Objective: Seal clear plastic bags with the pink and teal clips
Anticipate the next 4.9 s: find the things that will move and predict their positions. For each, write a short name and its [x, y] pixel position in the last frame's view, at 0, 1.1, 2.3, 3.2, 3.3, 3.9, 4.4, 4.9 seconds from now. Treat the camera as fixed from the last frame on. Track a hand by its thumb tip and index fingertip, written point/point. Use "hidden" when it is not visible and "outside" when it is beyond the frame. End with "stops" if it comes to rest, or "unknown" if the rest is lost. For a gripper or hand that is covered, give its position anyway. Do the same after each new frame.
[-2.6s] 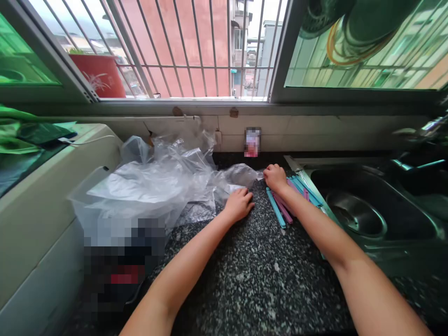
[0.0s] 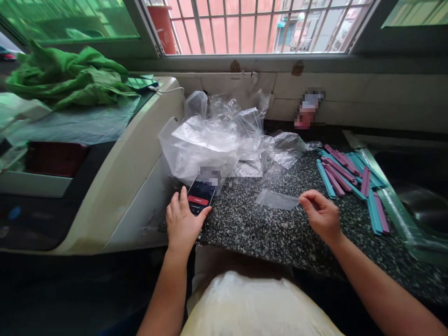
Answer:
small clear zip bag: [278, 200] [275, 187] [276, 180] [275, 192] [275, 192] [276, 207] [275, 213] [275, 208]
left hand: [207, 207]/[181, 188] [264, 177]/[263, 178] [264, 186]/[259, 193] [269, 188]/[257, 197] [268, 188]/[257, 197] [271, 192]/[259, 199] [275, 200]/[264, 206] [273, 197]/[269, 202]
right hand: [301, 198]/[300, 203] [294, 182]/[295, 188] [292, 189]/[293, 195] [290, 190]/[289, 192] [289, 190]/[290, 195] [286, 196]/[284, 197] [283, 198]/[284, 203] [285, 196]/[287, 203]

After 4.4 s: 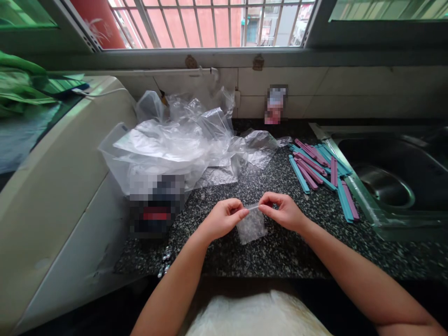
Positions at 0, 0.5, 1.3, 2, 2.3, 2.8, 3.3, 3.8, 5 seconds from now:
left hand: [250, 210]/[239, 218] [248, 207]/[244, 212] stops

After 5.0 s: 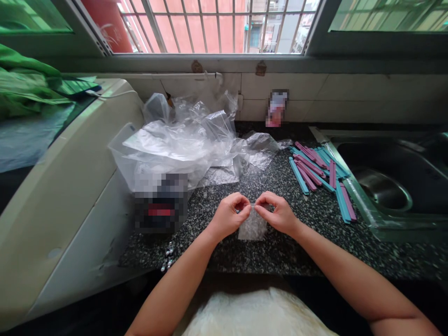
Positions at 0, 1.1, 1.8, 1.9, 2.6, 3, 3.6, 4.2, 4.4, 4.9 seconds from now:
small clear zip bag: [253, 223] [248, 210] [244, 205] [243, 205] [239, 202] [240, 208] stops
pink sealing clip: [333, 174] [333, 174] [332, 172] [332, 171] [266, 179] [254, 195] [251, 198] [252, 199] [248, 199] [247, 198]
left hand: [249, 206]/[248, 211] [246, 199]/[242, 205] [238, 197]/[236, 198] [238, 196]/[236, 198] [234, 193]/[238, 193] [236, 194]/[240, 195] [241, 200]/[243, 199] [235, 190]/[234, 204] stops
right hand: [256, 206]/[258, 210] [301, 186]/[300, 185] [327, 176]/[334, 177] [330, 176]/[335, 177] [268, 188]/[269, 188] [265, 194]/[261, 201] [262, 193]/[263, 201] [256, 204]/[258, 193] [257, 203]/[255, 197] [256, 201]/[254, 198]

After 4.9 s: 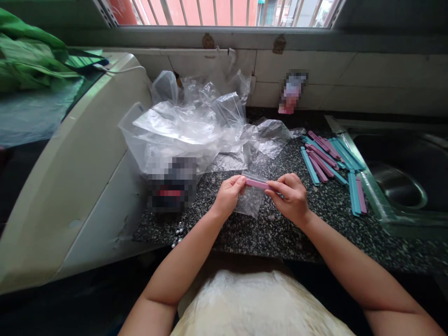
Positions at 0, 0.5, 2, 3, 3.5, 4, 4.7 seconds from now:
small clear zip bag: [251, 196] [251, 197] [245, 189] [242, 189] [243, 183] [253, 190] [252, 188]
pink sealing clip: [258, 184] [258, 184] [262, 177] [272, 180] [277, 174] [275, 175] [273, 179]
left hand: [246, 177]/[245, 189] [249, 177]/[247, 183] [241, 170]/[240, 181] [237, 168]/[235, 181] [243, 175]/[241, 175] [252, 180]/[252, 181] [251, 178]/[247, 180]
right hand: [267, 188]/[265, 185] [267, 188]/[265, 184] [275, 179]/[276, 178] [273, 183]/[272, 182] [277, 178]/[277, 178] [274, 181]/[274, 180] [272, 183]/[272, 182]

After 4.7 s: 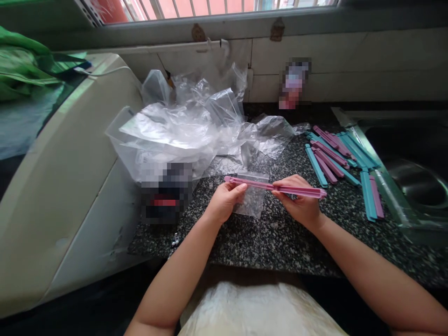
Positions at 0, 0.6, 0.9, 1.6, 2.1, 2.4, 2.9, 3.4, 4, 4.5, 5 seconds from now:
small clear zip bag: [251, 196] [251, 196] [252, 196] [252, 195] [252, 195] [252, 196] [251, 195] [253, 196] [254, 199] [258, 195] [261, 189]
pink sealing clip: [273, 188] [271, 185] [266, 184] [251, 182] [249, 183] [248, 183] [248, 183] [255, 185] [257, 188] [257, 183] [259, 180]
left hand: [249, 185]/[246, 186] [248, 185]/[245, 186] [249, 185]/[248, 184] [251, 185]/[249, 183] [252, 186]/[249, 185] [253, 187]/[251, 186] [249, 184]/[250, 186] [247, 183]/[245, 186] [248, 184]/[246, 190] [257, 190]/[253, 195] [266, 203]/[260, 206]
right hand: [274, 190]/[273, 188] [279, 190]/[274, 182] [280, 190]/[274, 176] [278, 191]/[270, 178] [276, 190]/[267, 180] [275, 188]/[264, 180] [277, 187]/[263, 180] [272, 188]/[271, 187] [272, 189]/[272, 191] [273, 188]/[274, 191] [276, 186]/[276, 189]

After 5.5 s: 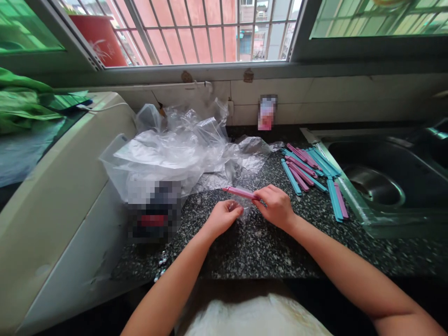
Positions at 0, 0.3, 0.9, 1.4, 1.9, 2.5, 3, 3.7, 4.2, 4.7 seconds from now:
small clear zip bag: [244, 203] [267, 175] [289, 129] [287, 133] stops
pink sealing clip: [240, 193] [268, 165] [299, 126] [295, 130] [297, 134] stops
small crinkled clear bag: [277, 147] [277, 147] [280, 144] [276, 142] [276, 152] [243, 187] [239, 199] [249, 199] [240, 193] [239, 189]
left hand: [244, 209]/[239, 215] [262, 182]/[264, 183] [283, 144]/[276, 141] [273, 142]/[271, 146] [273, 157]/[271, 160] [236, 197]/[233, 191] [227, 197]/[226, 204] [241, 207]/[239, 208] [236, 203]/[234, 208] [228, 196]/[225, 206]
right hand: [255, 198]/[254, 199] [280, 174]/[279, 174] [298, 131]/[300, 134] [295, 136]/[299, 134] [292, 148]/[289, 153] [252, 198]/[252, 201] [248, 203]/[249, 203] [257, 192]/[261, 196] [247, 206]/[249, 209] [261, 193]/[263, 196]

